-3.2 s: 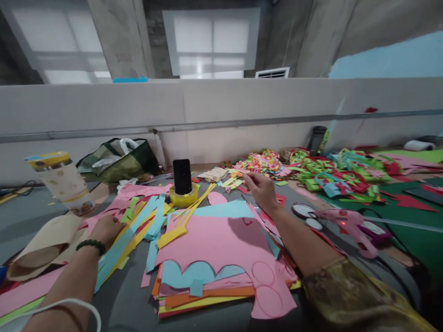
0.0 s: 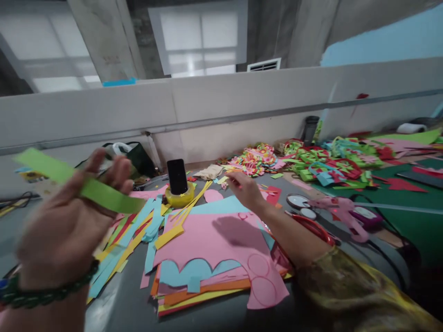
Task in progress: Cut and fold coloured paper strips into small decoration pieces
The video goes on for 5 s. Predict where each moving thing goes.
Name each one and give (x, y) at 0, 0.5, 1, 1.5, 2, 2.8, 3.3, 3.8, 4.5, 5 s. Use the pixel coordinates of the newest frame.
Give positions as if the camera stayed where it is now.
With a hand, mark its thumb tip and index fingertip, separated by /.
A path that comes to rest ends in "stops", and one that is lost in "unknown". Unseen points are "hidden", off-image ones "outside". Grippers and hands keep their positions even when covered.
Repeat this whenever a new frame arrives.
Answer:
green paper strip: (80, 183) (193, 222) (200, 223) (203, 231) (205, 239) (211, 212) (213, 202) (210, 199) (198, 211) (203, 224)
left hand: (82, 178)/(94, 160) (188, 207)/(193, 199) (194, 205)/(202, 201) (203, 209)/(208, 210) (214, 213)/(218, 220) (215, 221)/(212, 226) (207, 212)/(204, 221) (199, 207)/(194, 220) (181, 195)/(178, 200) (201, 206)/(212, 206)
right hand: (228, 181)/(223, 177) (204, 226)/(197, 230) (200, 222)/(210, 234) (199, 229)/(217, 235) (206, 208)/(209, 213) (216, 191)/(218, 196) (223, 182)/(226, 187) unknown

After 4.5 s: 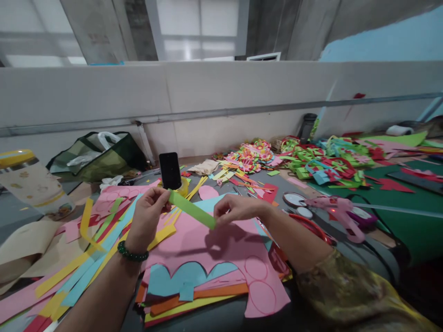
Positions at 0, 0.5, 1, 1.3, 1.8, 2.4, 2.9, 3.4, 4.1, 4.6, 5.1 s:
green paper strip: (192, 209) (197, 224) (183, 225) (187, 234) (187, 234) (193, 236) (196, 241) (194, 246) (189, 245) (196, 224) (196, 224)
large scissors with red and yellow handles: (300, 224) (300, 224) (300, 224) (290, 230) hidden (304, 305) (287, 283) (287, 269) (274, 219) stops
left hand: (173, 192)/(170, 198) (196, 205)/(207, 205) (187, 207)/(191, 208) (193, 212)/(196, 216) (196, 212)/(198, 219) (199, 213)/(207, 222) (207, 223)/(216, 231) (209, 228)/(214, 239) (207, 224)/(210, 235) (196, 226)/(193, 237) (189, 229)/(189, 236)
right hand: (218, 224)/(217, 221) (195, 217)/(199, 226) (292, 221)/(289, 217) (291, 230)/(286, 213) (372, 231)/(308, 218) (308, 252)/(255, 279) (294, 237)/(249, 274) (281, 233)/(252, 256) (254, 214)/(253, 210) (214, 215)/(219, 216) (215, 215)/(209, 214)

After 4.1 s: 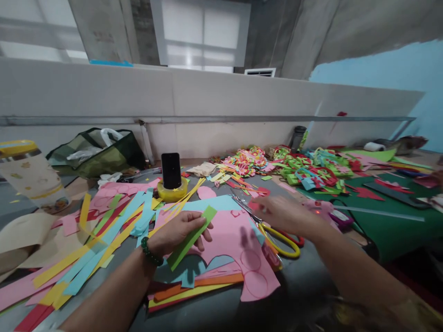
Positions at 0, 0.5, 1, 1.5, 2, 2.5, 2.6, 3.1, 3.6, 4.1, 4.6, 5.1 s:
green paper strip: (192, 237) (198, 219) (199, 219) (187, 242) (208, 220) (208, 221) (209, 222) (210, 222) (209, 222) (210, 223) (210, 226) (212, 226)
left hand: (209, 218)/(211, 229) (199, 220)/(195, 231) (192, 222)/(192, 230) (206, 223)/(211, 242) (208, 221)/(209, 237) (211, 220)/(209, 237) (211, 219)/(210, 237) (212, 218)/(211, 239) (212, 217)/(211, 236) (209, 221)/(207, 236) (214, 219)/(210, 240) (214, 225)/(216, 244)
right hand: (251, 211)/(249, 209) (215, 211)/(218, 213) (216, 211)/(210, 211) (211, 224)/(204, 222) (214, 216)/(208, 219) (209, 214)/(209, 223) (209, 214)/(209, 223) (210, 217)/(209, 222) (212, 217)/(209, 220) (209, 217)/(208, 223) (209, 220)/(212, 228) (213, 219)/(216, 226)

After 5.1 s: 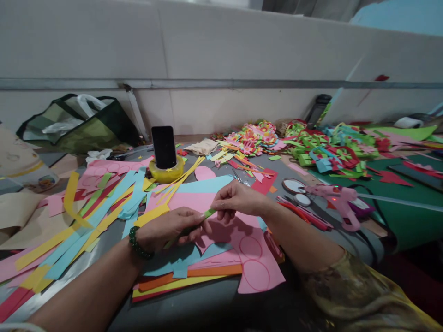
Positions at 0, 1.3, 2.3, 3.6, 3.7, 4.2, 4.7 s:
green paper strip: (207, 214) (208, 206) (204, 204) (206, 216) (206, 216) (207, 210) (205, 202)
left hand: (210, 214)/(212, 235) (201, 212)/(206, 226) (192, 218)/(202, 222) (210, 217)/(207, 234) (208, 218)/(208, 235) (205, 215)/(206, 230) (196, 211)/(198, 219)
right hand: (209, 207)/(213, 213) (219, 195)/(221, 200) (221, 194)/(222, 197) (206, 214)/(210, 218) (207, 211)/(212, 216) (211, 205)/(215, 209) (219, 194)/(222, 198)

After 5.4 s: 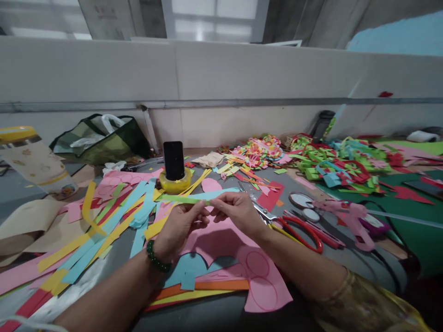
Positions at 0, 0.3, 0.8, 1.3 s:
left hand: (207, 201)/(208, 210) (200, 200)/(201, 209) (199, 199)/(197, 202) (198, 199)/(196, 206)
right hand: (211, 199)/(212, 206) (206, 206)/(211, 216) (209, 209)/(215, 217) (205, 211)/(208, 221)

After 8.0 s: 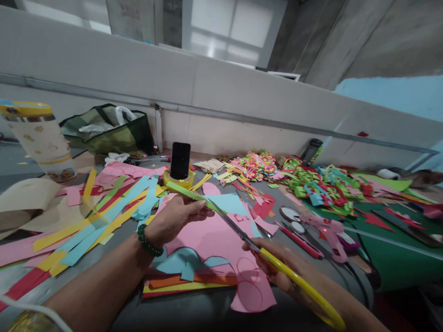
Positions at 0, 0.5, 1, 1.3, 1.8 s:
green paper strip: (192, 196) (192, 196) (193, 195) (188, 193) (205, 203)
large scissors with red and yellow handles: hidden (270, 257) (266, 239) (264, 233) hidden
left hand: (210, 202)/(211, 206) (211, 203)/(211, 207) (210, 204)/(210, 208) (201, 204)/(199, 203) (223, 222)/(215, 223)

